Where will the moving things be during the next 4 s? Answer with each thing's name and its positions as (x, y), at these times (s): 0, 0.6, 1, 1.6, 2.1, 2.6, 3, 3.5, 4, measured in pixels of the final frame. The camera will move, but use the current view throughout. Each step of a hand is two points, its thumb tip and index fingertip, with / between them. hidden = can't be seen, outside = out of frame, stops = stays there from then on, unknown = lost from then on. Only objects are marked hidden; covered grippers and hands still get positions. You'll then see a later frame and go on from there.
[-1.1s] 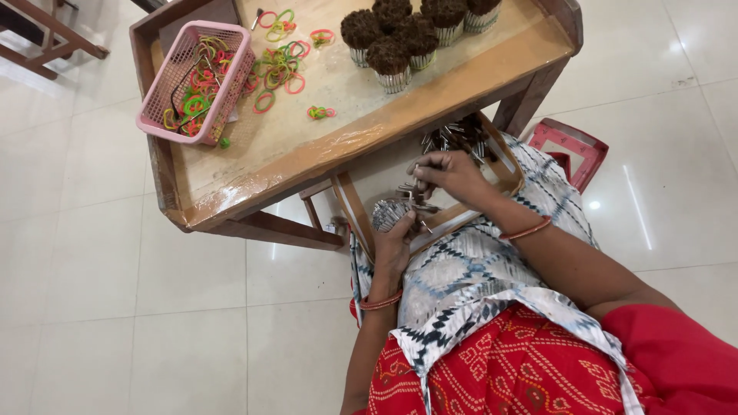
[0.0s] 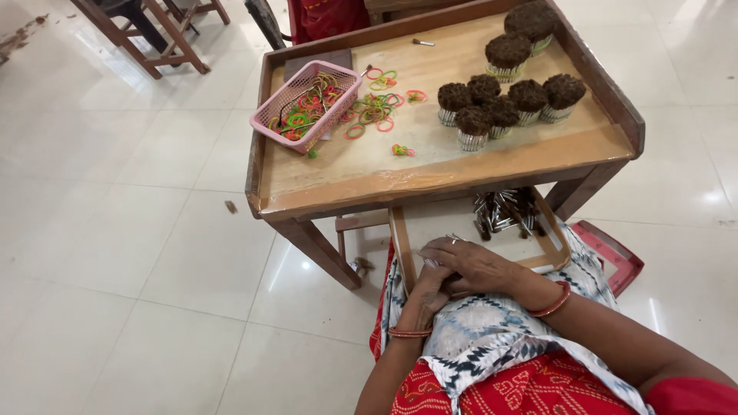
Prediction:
bundle of metal-ferrule brush heads: (436, 267) (450, 266) (452, 267) (431, 256) (447, 263) (430, 253) (446, 260) (441, 253) (437, 261)
green rubber band: (355, 131) (355, 131) (384, 163) (434, 219) (447, 232) (461, 246) (433, 257) (438, 268) hidden
left hand: (457, 262)/(456, 249) (465, 265)/(469, 263) (467, 265)/(476, 266) (444, 253)/(454, 251) (458, 270)/(455, 253) (449, 257)/(447, 247) (459, 263)/(443, 238) (453, 262)/(433, 237) (459, 269)/(449, 249)
right hand: (448, 291)/(421, 255) (391, 176)/(386, 170) (367, 129)/(369, 127) (440, 212)/(435, 216) (476, 260)/(475, 263) (461, 261)/(456, 234) (439, 279)/(436, 234) (444, 281)/(436, 229) (435, 283)/(423, 245)

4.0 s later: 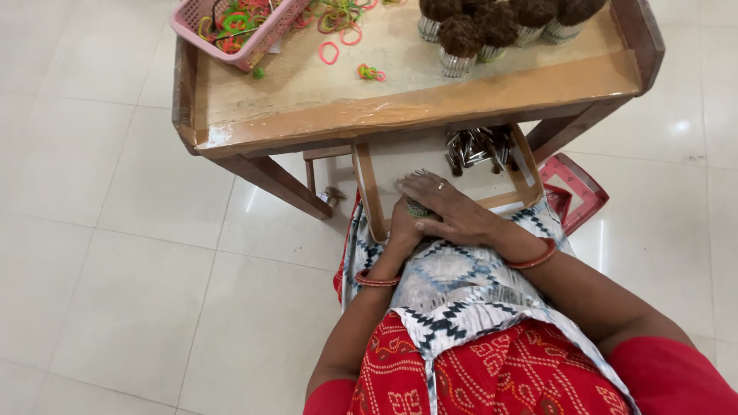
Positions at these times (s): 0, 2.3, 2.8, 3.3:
right hand: (417, 233)/(404, 191) outside outside outside

